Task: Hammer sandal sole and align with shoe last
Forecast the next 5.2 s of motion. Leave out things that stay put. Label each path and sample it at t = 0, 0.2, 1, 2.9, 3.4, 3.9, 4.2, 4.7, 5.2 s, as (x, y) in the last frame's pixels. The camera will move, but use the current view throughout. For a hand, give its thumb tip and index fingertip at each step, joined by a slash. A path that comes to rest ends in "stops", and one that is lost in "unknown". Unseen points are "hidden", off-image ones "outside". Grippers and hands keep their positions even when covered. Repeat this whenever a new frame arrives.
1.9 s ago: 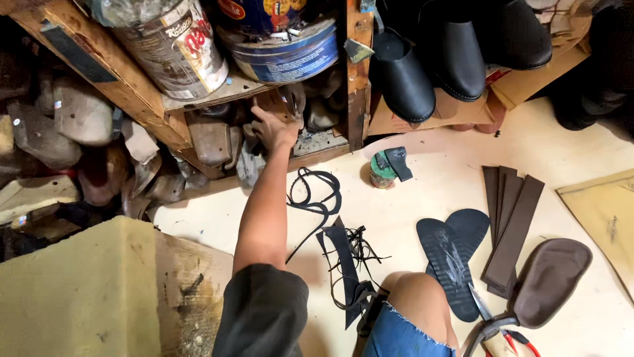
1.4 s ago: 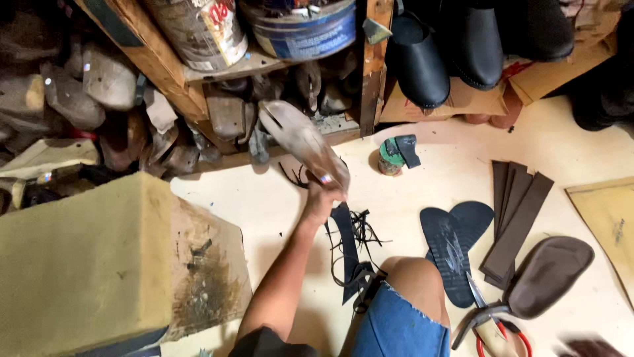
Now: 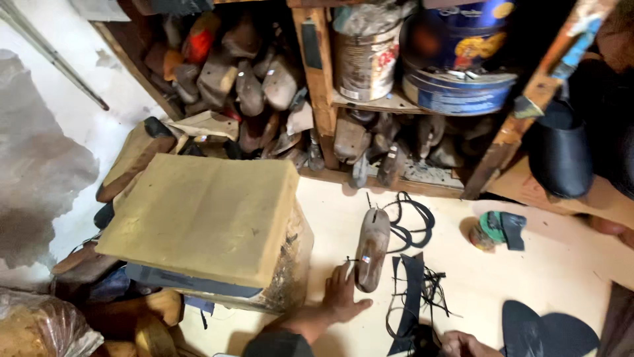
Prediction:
white cloth: hidden hidden hidden hidden (301, 133) (308, 153) (311, 163) (306, 168) (345, 198)

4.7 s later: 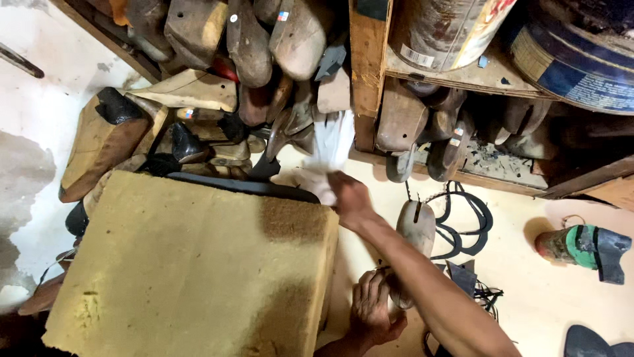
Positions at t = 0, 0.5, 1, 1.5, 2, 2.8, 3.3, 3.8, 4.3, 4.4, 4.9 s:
grey-brown split-toe shoe last: (414, 238) (414, 238) (414, 238) (414, 238) (414, 238) outside outside outside outside outside outside
white cloth: (327, 154) (380, 205) (549, 285) (565, 333) outside (453, 243) (429, 265) (453, 263) (532, 235) (508, 265) (491, 241)
left hand: (401, 313)/(389, 277) (402, 310)/(386, 290) (404, 310)/(397, 275) (502, 331)/(483, 257) (523, 331)/(520, 326) outside/(475, 340) outside/(445, 301) outside/(460, 332) outside/(494, 343) outside/(477, 310) outside/(471, 355)
right hand: (328, 201)/(327, 182) (448, 267)/(448, 253) (615, 323)/(626, 320) (633, 356)/(622, 300) outside/(533, 355) (461, 255)/(489, 233) (460, 284)/(473, 260) (460, 294)/(487, 271) (526, 277)/(532, 266) (513, 299)/(515, 284) (512, 270)/(504, 261)

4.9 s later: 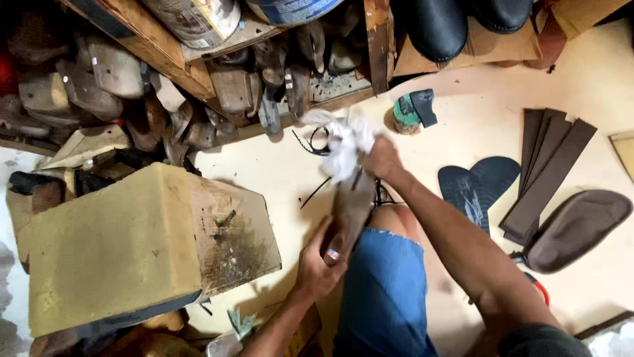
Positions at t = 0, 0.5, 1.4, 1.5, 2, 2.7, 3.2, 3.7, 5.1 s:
grey-brown split-toe shoe last: (350, 210) (324, 225) (327, 171) (332, 170) (393, 163) outside outside outside (628, 315)
white cloth: (343, 142) (327, 168) (338, 202) (347, 195) (337, 196) (323, 197) stops
brown sandal sole: hidden hidden hidden hidden outside outside outside (630, 278) (543, 235)
left hand: (343, 253)/(330, 215) (331, 248)/(308, 218) (324, 178)/(306, 162) (332, 178)/(312, 161) (338, 204)/(354, 187) outside outside (566, 272)/(607, 280) (558, 258)/(557, 241)
right hand: (354, 152)/(353, 150) (333, 178)/(340, 154) (351, 199)/(350, 184) (360, 195)/(363, 179) (363, 232)/(409, 177) outside outside outside outside/(630, 325)

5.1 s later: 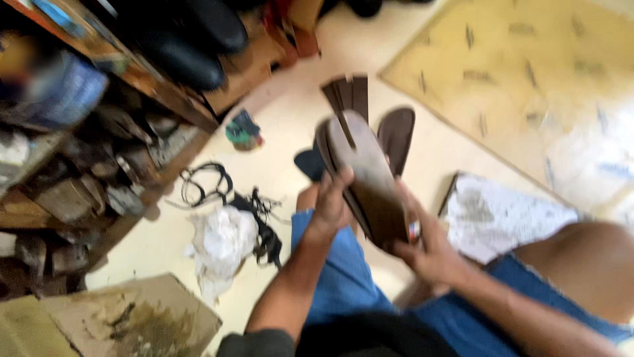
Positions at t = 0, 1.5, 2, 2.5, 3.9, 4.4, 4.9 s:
grey-brown split-toe shoe last: (369, 180) (507, 190) (271, 216) (131, 255) (127, 242) stops
brown sandal sole: (332, 164) (429, 158) (412, 156) stops
brown split-toe shoe last: hidden hidden hidden hidden (129, 110) (159, 145) (166, 149)
left hand: (352, 172)/(352, 162) (434, 149)/(416, 131) (285, 211)/(287, 210) (143, 239)/(146, 251) (140, 116)/(131, 124) (163, 155)/(168, 152) (171, 154)/(177, 153)
right hand: (387, 246)/(396, 185) (523, 236)/(517, 221) unknown

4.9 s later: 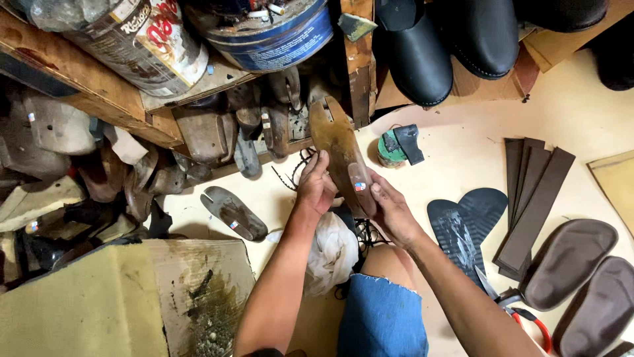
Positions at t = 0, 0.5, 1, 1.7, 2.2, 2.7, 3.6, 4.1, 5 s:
brown split-toe shoe last: (342, 156) (359, 186) (350, 178) (346, 166) stops
dusty grey shoe last: (285, 87) (285, 87) (295, 83) (315, 169) (312, 200) stops
stained grey-brown shoe last: hidden hidden hidden hidden (325, 149) (336, 188) (334, 201) stops
dusty brown shoe last: hidden hidden hidden (294, 92) (294, 92) (294, 92) (307, 153) (343, 170) (368, 169)
tan split-toe shoe last with white sticker: hidden hidden hidden hidden hidden (275, 115) (275, 115) (279, 97) (295, 131)
left hand: (326, 147)/(324, 142) (320, 141)/(297, 126) (305, 74)/(291, 82) (331, 188)/(314, 171) (301, 159)/(301, 147) (305, 131)/(291, 119) (318, 163)/(299, 152) (297, 109)/(288, 108) (312, 152)/(310, 163)
right hand: (371, 185)/(366, 166) (364, 205)/(370, 191) (355, 221)/(364, 186) (312, 90)/(315, 97) (345, 193)/(358, 193) (347, 220)/(355, 226) (358, 206)/(358, 187) (361, 184)/(364, 174) (360, 206)/(364, 183)

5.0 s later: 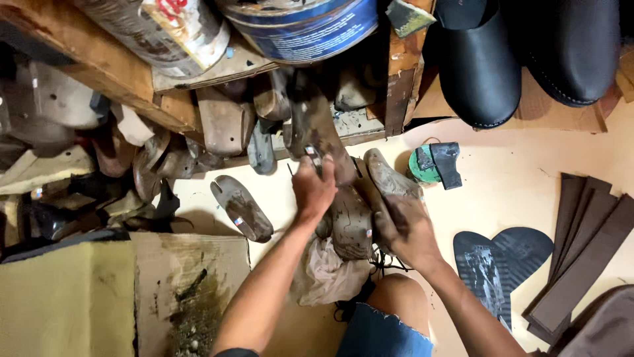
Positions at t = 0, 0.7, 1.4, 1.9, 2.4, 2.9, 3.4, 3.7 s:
tan split-toe shoe last with white sticker: (317, 134) (371, 173) (380, 177) (382, 166) (377, 169) (335, 157) (332, 169) (331, 167)
dark brown split-toe shoe last: (271, 97) (275, 96) (314, 205) (297, 219) stops
left hand: (333, 159)/(329, 170) (280, 97)/(258, 93) (313, 231)/(305, 212) (292, 55)/(290, 38) (290, 98)/(263, 92) (334, 226)/(318, 204) (365, 228)/(321, 212) (356, 238)/(322, 210)
right hand: (378, 227)/(387, 201) (383, 209)/(397, 188) (399, 221)/(405, 196) (412, 229)/(414, 213) (410, 238)/(413, 219) (350, 234)/(361, 185) (340, 242)/(362, 187) (337, 248)/(363, 187)

